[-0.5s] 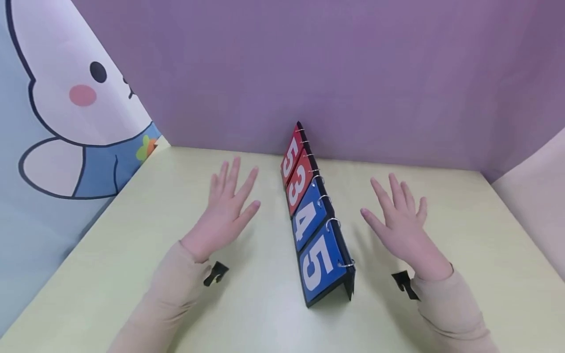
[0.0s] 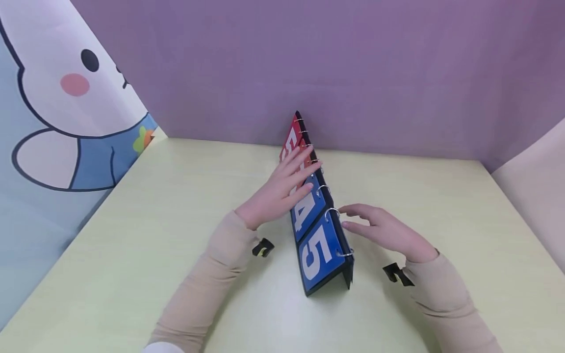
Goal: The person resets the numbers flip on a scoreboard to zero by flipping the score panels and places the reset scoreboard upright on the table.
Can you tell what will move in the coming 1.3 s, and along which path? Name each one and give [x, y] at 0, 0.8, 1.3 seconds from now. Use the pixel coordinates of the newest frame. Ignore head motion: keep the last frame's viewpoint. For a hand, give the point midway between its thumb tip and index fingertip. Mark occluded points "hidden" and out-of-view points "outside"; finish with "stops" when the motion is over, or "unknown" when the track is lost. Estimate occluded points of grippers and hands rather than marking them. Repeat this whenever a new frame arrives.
blue score card with 5 and 4: hidden [348, 252] [365, 243]
left hand: [315, 174] [322, 184] unknown
right hand: [340, 217] [340, 237] [365, 234]

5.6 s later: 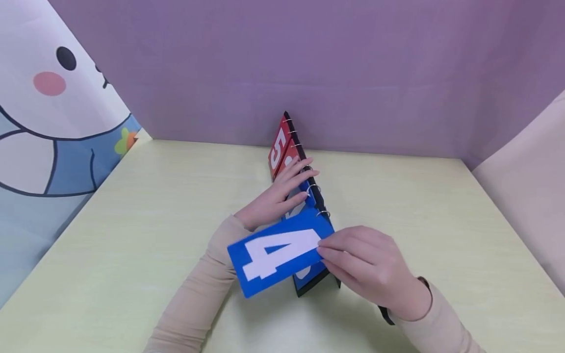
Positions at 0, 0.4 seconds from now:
blue score card with 5 and 4: [281, 252] [293, 263]
right hand: [318, 255] [310, 271]

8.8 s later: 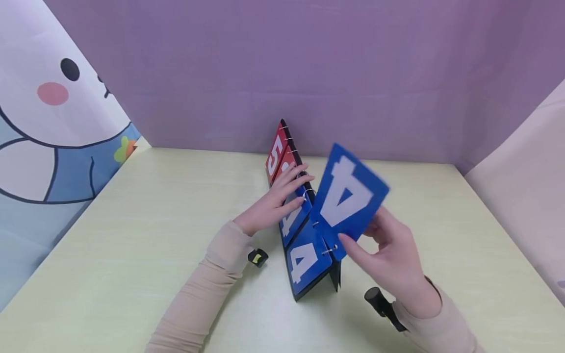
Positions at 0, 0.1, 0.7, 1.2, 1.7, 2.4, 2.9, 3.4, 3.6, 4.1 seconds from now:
blue score card with 4 and 3: [347, 200] [333, 204] [276, 242] [285, 264] [295, 259] [306, 258] stops
right hand: [343, 217] [335, 228] [313, 259] [306, 266] [309, 274] [316, 269] [335, 222] [324, 235] [325, 240] [324, 247]

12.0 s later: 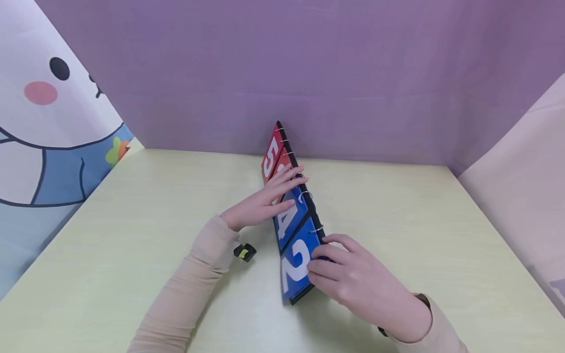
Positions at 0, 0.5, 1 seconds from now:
right hand: [311, 274] [309, 277] [329, 228]

